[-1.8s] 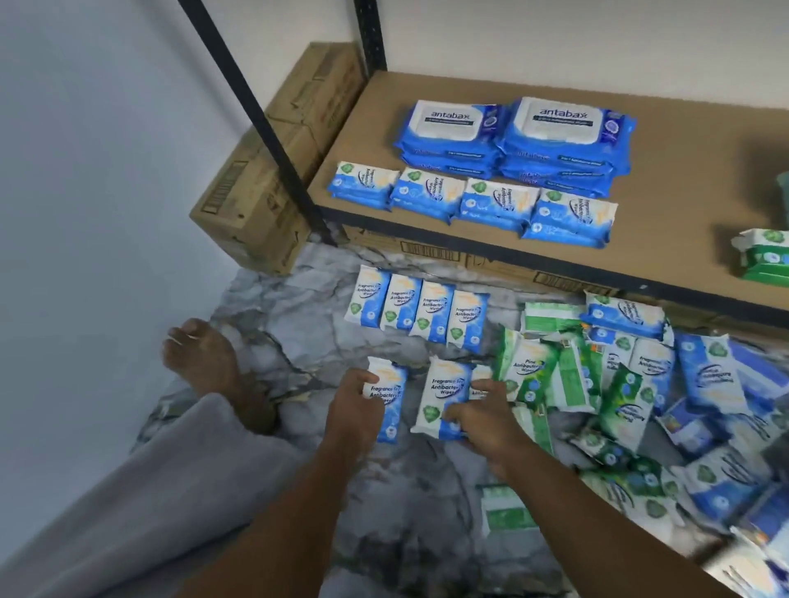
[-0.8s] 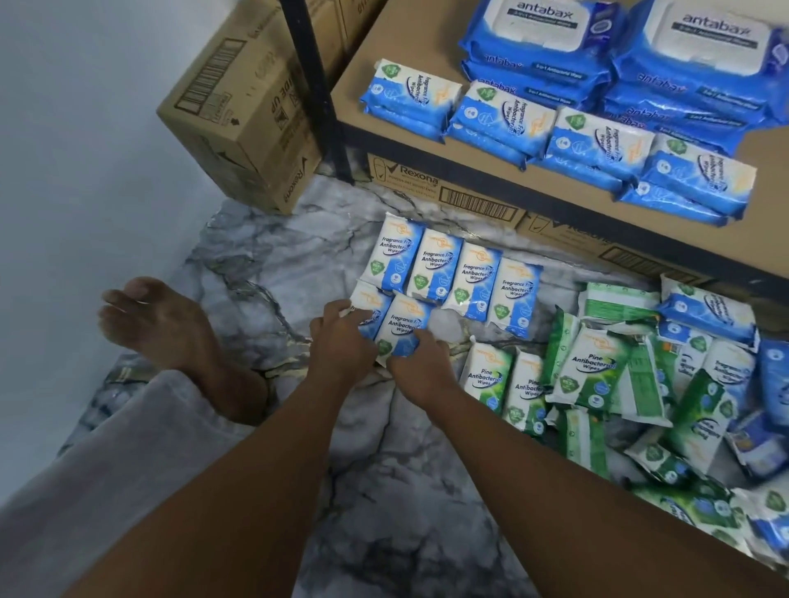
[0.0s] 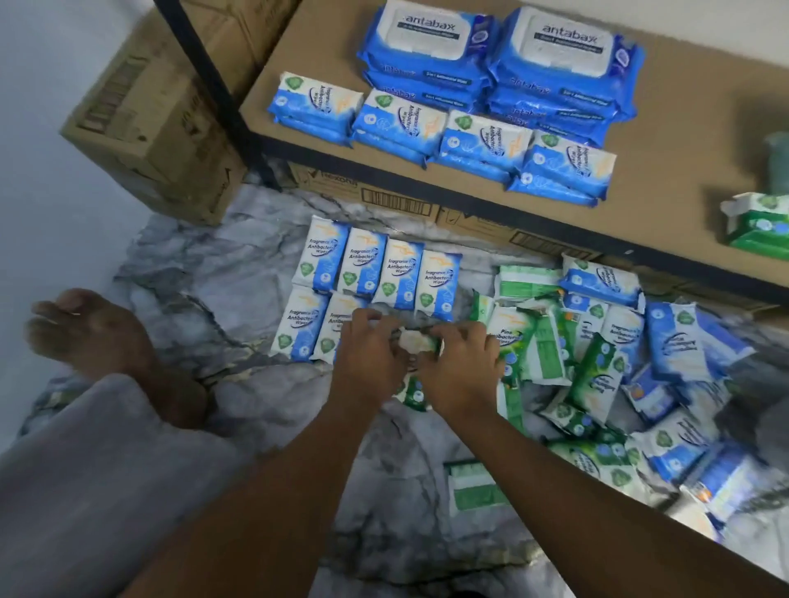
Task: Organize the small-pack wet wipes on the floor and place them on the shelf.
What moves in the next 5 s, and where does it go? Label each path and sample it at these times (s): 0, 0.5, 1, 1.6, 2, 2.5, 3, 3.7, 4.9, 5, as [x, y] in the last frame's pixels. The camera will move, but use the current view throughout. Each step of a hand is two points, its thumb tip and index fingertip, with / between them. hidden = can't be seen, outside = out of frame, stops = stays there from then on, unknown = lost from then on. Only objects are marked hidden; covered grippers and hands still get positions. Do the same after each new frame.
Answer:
small blue wet wipe pack: [584, 319] [584, 319] [584, 319] [587, 322] [583, 323] [632, 342] [475, 399] [391, 392] [382, 334] [383, 333]
small blue wet wipe pack: [621, 337] [621, 337] [621, 337] [624, 333] [616, 336] [685, 356] [555, 395] [476, 396] [423, 345] [423, 345]
small green wet wipe pack: [414, 367] [425, 377] hidden hidden hidden hidden [435, 438] stops
small green wet wipe pack: [454, 373] [463, 380] hidden hidden hidden hidden [478, 439] stops
small green wet wipe pack: [508, 335] [511, 362] [539, 454] [528, 461] stops
left hand: [398, 353]/[398, 331] [463, 423]/[465, 382] [509, 422]/[500, 393] [597, 336]/[594, 312] [599, 347]/[598, 323] [642, 350]/[656, 334] [490, 414]/[478, 361] [387, 407]/[362, 399] [410, 377]/[391, 339] [409, 379]/[392, 340]
right hand: [426, 350]/[436, 326] [491, 404]/[487, 361] [582, 442]/[577, 429] [640, 338]/[630, 328] [616, 355]/[620, 342] [694, 378]/[694, 357] [565, 419]/[561, 376] [473, 411]/[471, 375] [413, 383]/[422, 338] [414, 386]/[422, 339]

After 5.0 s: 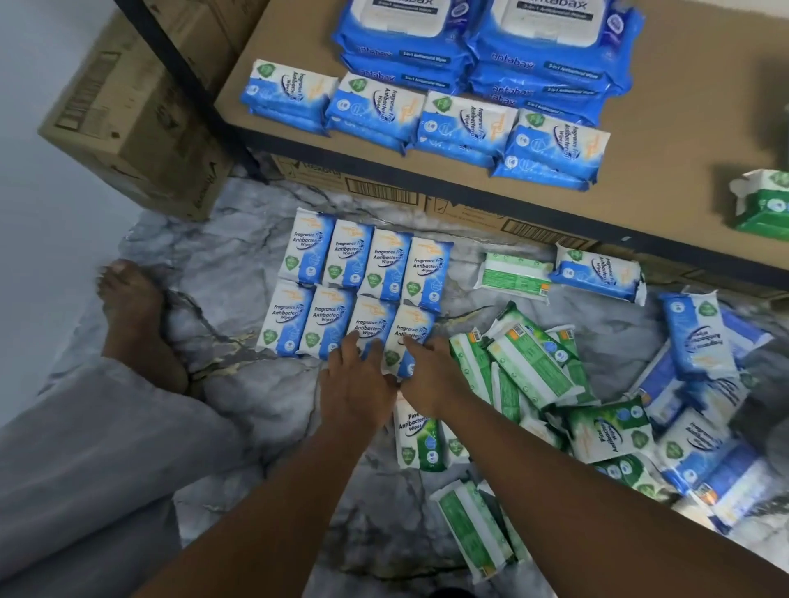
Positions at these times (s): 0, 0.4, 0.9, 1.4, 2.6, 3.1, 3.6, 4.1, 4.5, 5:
small blue wet wipe pack: [598, 273] [598, 273] [598, 273] [598, 273] [679, 334] [531, 303] [445, 279] [454, 274] [473, 259] [472, 267]
small blue wet wipe pack: [698, 334] [698, 334] [698, 334] [698, 334] [766, 362] [637, 326] [540, 288] [521, 304] [525, 295] [519, 286]
left hand: [393, 374]/[377, 334] [428, 378]/[409, 341] [611, 433]/[606, 396] [644, 337]/[631, 308] [679, 357]/[652, 314] [540, 304]/[513, 290] [446, 290]/[453, 281] [453, 295]/[458, 276] [468, 284]/[472, 259] [472, 296]/[477, 270]
right hand: [398, 382]/[408, 333] [449, 398]/[437, 374] [669, 478]/[653, 451] [740, 382]/[729, 375] [768, 388]/outside [629, 326]/[668, 317] [541, 283]/[568, 251] [524, 306]/[570, 271] [522, 289]/[516, 278] [515, 300]/[531, 287]

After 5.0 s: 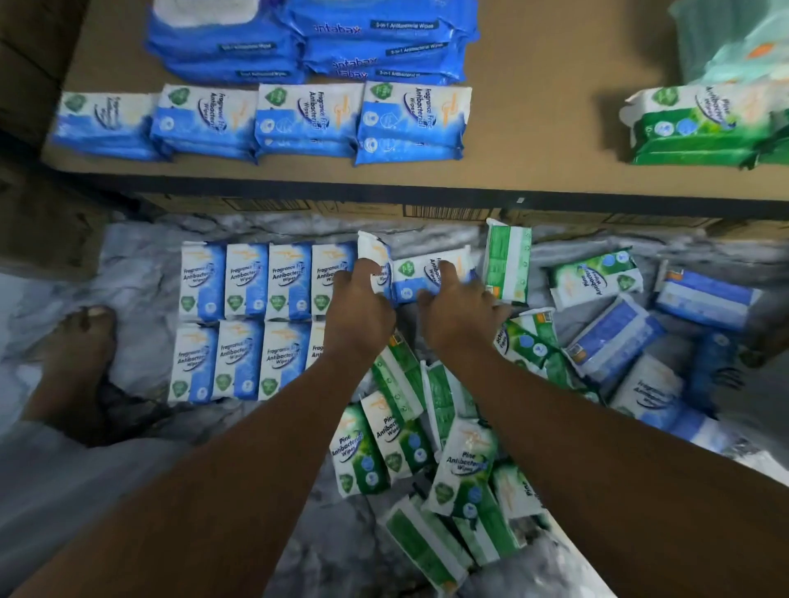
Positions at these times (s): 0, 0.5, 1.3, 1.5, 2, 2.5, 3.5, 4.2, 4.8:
small blue wet wipe pack: [613, 339] [613, 339] [613, 339] [613, 339] [613, 339] [615, 344] [437, 354] [361, 372] [405, 441]
small blue wet wipe pack: [646, 392] [646, 392] [646, 392] [646, 392] [646, 392] [650, 397] [581, 354] [435, 352] [452, 411]
left hand: [377, 298]/[378, 267] [389, 309]/[387, 282] [401, 323]/[386, 286] [439, 350]/[434, 325] [634, 386]/[616, 359] [615, 378]/[589, 339] [458, 392]/[462, 368] [355, 371]/[340, 366] [391, 436]/[382, 427]
right hand: [428, 290]/[445, 271] [429, 288]/[435, 255] [435, 297]/[434, 262] [504, 304]/[503, 279] [712, 400]/[703, 385] [639, 415]/[679, 387] [616, 350]/[622, 339] [440, 341]/[453, 356] [458, 403]/[463, 411]

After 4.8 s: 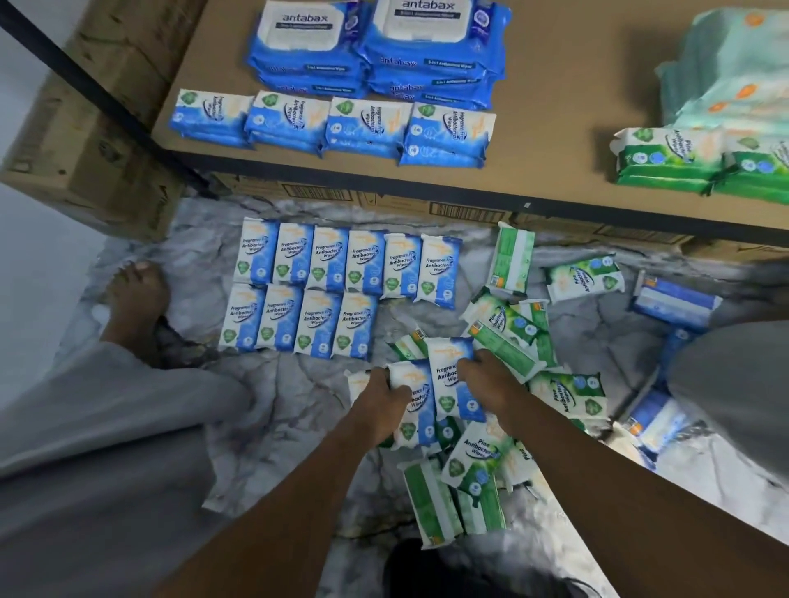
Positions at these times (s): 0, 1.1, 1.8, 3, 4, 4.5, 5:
small blue wet wipe pack: [412, 402] [229, 251] [265, 250] [255, 250] stops
small blue wet wipe pack: [455, 379] [320, 265] [301, 253] [291, 251] stops
small blue wet wipe pack: [605, 481] [605, 481] [605, 481] [605, 481] [628, 477] [629, 476] [499, 362]
small blue wet wipe pack: [655, 419] hidden hidden hidden [672, 421] [676, 414] [643, 345]
left hand: [404, 387]/[396, 381] [196, 251]/[185, 234] [242, 260]/[238, 234] [447, 332]/[446, 310] [619, 488]/[621, 460] [611, 465]/[628, 457] [501, 356]/[508, 341]
right hand: [461, 365]/[466, 371] [322, 252]/[342, 242] [293, 252]/[311, 230] [505, 339]/[516, 329] [656, 421]/[685, 427] [665, 410]/[696, 414] [620, 368]/[615, 342]

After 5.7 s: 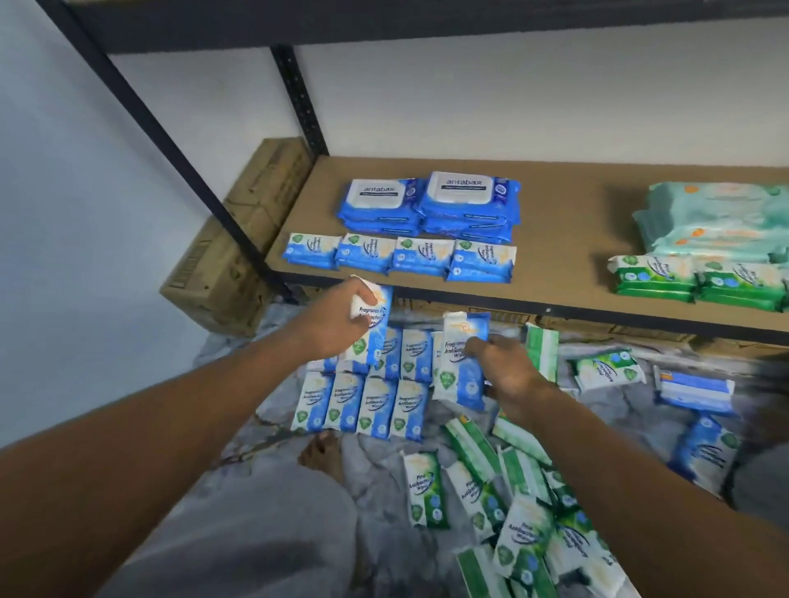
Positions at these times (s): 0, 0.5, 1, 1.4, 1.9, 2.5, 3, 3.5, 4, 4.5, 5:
small blue wet wipe pack: [448, 353] [448, 353] [448, 353] [448, 353] [448, 353] [454, 359] [467, 356] [343, 385] [321, 394] [307, 396] [310, 395]
small blue wet wipe pack: [466, 324] [466, 324] [466, 324] [466, 324] [466, 324] [486, 362] [498, 360] [393, 379] [344, 403] stops
small blue wet wipe pack: [366, 327] [372, 346] [387, 351] stops
small blue wet wipe pack: [459, 367] [417, 348] stops
left hand: [367, 317]/[371, 304] [367, 352]/[374, 334] [378, 361]/[386, 345] [381, 358]/[390, 344] [451, 347]/[448, 331] [467, 388]/[462, 362] [471, 376]/[480, 360] [328, 397]/[337, 378] [309, 404]/[312, 389] [341, 393]/[346, 371] [559, 382]/[557, 368]
right hand: [459, 341]/[460, 349] [422, 341]/[431, 337] [421, 351]/[434, 337] [418, 353]/[433, 339] [496, 344]/[498, 342] [485, 371]/[482, 352] [504, 369]/[494, 353] [396, 384]/[390, 367] [348, 406]/[342, 389] [377, 395]/[373, 381] [610, 398]/[607, 385]

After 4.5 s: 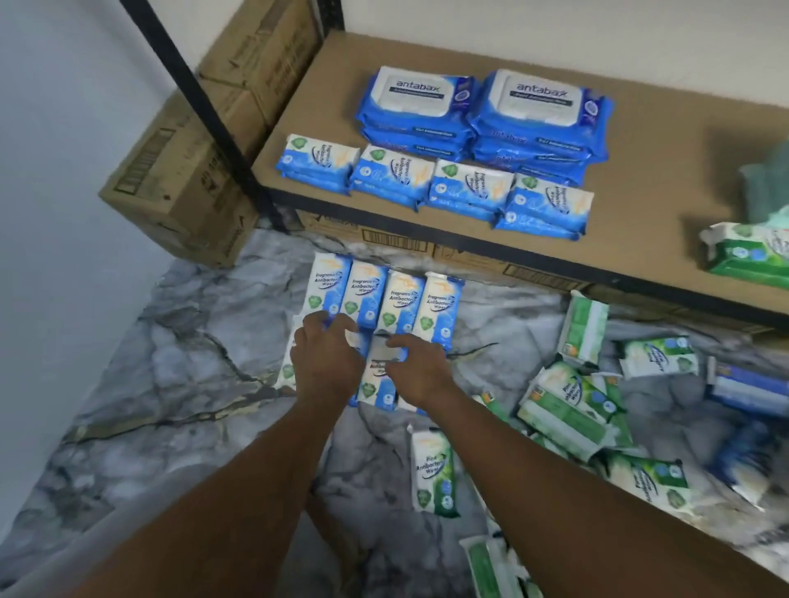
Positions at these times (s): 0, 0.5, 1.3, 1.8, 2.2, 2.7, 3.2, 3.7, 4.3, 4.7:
small blue wet wipe pack: [750, 388] [750, 388] [732, 387] [728, 386] [674, 386] [534, 372] [514, 394] [501, 393] [458, 405] [382, 407]
small blue wet wipe pack: [747, 460] [747, 460] [745, 452] [740, 456] [777, 433] [679, 400] [639, 415] [634, 419] [599, 425] [471, 432]
left hand: [345, 356]/[351, 329] [636, 379]/[633, 360] [734, 395]/[748, 391] [751, 402]/[763, 395] [741, 408]/[738, 390] [568, 405]/[540, 378] [540, 415]/[514, 384] [517, 410]/[510, 383] [463, 430]/[456, 394] [372, 431]/[369, 398]
right hand: [390, 364]/[385, 345] [695, 404]/[689, 386] [776, 460]/[772, 449] [768, 463]/[788, 459] outside [703, 406]/[732, 384] [679, 412]/[695, 388] [665, 443]/[674, 398] [628, 411]/[673, 398] [474, 431]/[504, 405]

